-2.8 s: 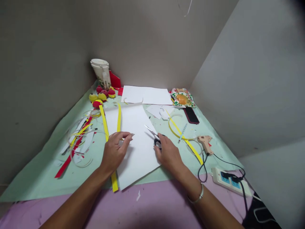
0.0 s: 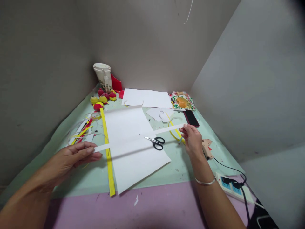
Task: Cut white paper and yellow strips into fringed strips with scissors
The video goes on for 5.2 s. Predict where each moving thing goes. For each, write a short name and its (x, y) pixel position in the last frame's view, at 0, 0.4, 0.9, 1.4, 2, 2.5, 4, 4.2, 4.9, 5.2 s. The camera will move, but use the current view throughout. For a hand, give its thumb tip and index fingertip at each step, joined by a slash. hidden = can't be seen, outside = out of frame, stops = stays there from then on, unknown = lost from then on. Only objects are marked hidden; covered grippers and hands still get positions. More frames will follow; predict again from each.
black-handled scissors: (154, 141) (154, 141) (154, 141) (154, 141) (154, 141) (154, 141) (154, 141) (154, 140) (152, 156) (149, 166)
yellow strip with white backing: (140, 137) (143, 134) (139, 139) (128, 138) (129, 139) (135, 145) (131, 147) stops
left hand: (96, 149)/(96, 147) (99, 146)/(96, 140) (95, 140)/(90, 137) (86, 133)/(78, 128) (91, 123)/(88, 121) (101, 119)/(100, 118) (138, 154)/(139, 153) (136, 153)/(137, 151) (135, 154)/(136, 152) (134, 152)/(134, 152)
right hand: (184, 125)/(185, 126) (193, 126)/(195, 126) (185, 129)/(186, 130) (169, 145)/(169, 139) (167, 156)/(163, 154) (167, 172)/(165, 167) (139, 173)/(133, 161) (152, 153)/(148, 145) (155, 160)/(152, 150) (148, 172)/(146, 165)

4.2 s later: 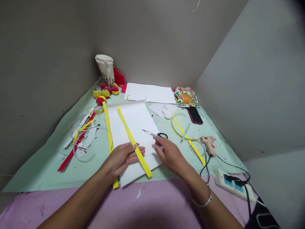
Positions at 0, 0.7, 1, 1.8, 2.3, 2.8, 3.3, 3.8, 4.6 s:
black-handled scissors: (156, 135) (155, 151) (151, 161) (147, 163) (145, 166) (144, 165) (144, 165) (143, 166) (143, 146)
yellow strip with white backing: (133, 141) (133, 140) (132, 140) (133, 139) (133, 140) (134, 141) (135, 141) (134, 141) (129, 133)
left hand: (138, 148)/(139, 146) (137, 148)/(138, 147) (136, 147)/(136, 147) (135, 143)/(136, 146) (137, 143)/(136, 147) (138, 143)/(137, 148) (138, 144)/(137, 150) (137, 143)/(136, 150) (132, 137)/(128, 138)
right hand: (154, 148)/(150, 140) (157, 155)/(155, 145) (151, 167)/(148, 159) (146, 165)/(143, 163) (142, 166)/(140, 165) (141, 165)/(138, 165) (140, 166)/(138, 165) (140, 168)/(138, 167) (147, 151)/(147, 148)

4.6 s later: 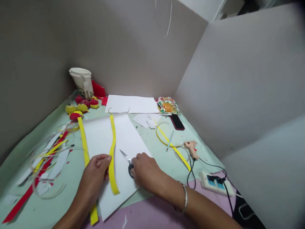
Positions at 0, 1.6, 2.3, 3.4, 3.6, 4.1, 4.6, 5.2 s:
black-handled scissors: (130, 162) (131, 166) (130, 164) (144, 174) (137, 176) (139, 177) (138, 196) (131, 168)
yellow strip with white backing: (112, 151) hidden (114, 159) (114, 163) (113, 164) (116, 156) (108, 154) (112, 152)
right hand: (134, 168)/(134, 164) (179, 112)/(181, 111) (132, 175)/(129, 166) (140, 184)/(140, 170) (133, 190)/(133, 173) (133, 186)/(134, 172) (132, 204)/(129, 193) (138, 168)/(138, 160)

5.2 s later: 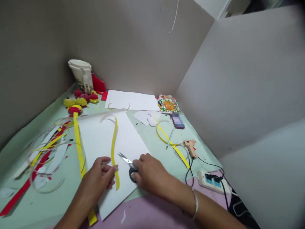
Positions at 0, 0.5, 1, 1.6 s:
smartphone in red case: (177, 121) (176, 119) (162, 136) (93, 206)
right hand: (138, 165)/(138, 157) (177, 121)/(179, 120) (166, 151)/(176, 133) outside/(127, 184)

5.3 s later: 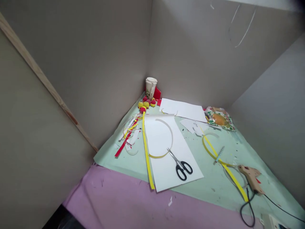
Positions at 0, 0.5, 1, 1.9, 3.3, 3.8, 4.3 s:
black-handled scissors: (179, 164) (179, 164) (179, 162) (181, 155) (175, 160) stops
yellow strip with white backing: (172, 139) (172, 139) (172, 139) (164, 129) (160, 128) (163, 128) (163, 129)

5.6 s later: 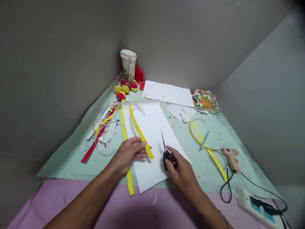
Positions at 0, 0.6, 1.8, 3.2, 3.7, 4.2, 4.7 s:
black-handled scissors: (166, 152) (161, 157) stops
yellow strip with white backing: (137, 126) (136, 128) (141, 156) (140, 156) (139, 158) (140, 152) (140, 148)
long yellow strip: (125, 137) (125, 137) (119, 152) (113, 158) (112, 167) stops
left hand: (148, 143)/(146, 144) (145, 142)/(142, 143) (138, 110)/(137, 112) (134, 114)/(133, 111) (141, 132)/(142, 127) (143, 131)/(140, 122) (143, 131)/(139, 120)
right hand: (167, 160)/(165, 148) (145, 181)/(141, 169) (169, 187)/(166, 182) unknown

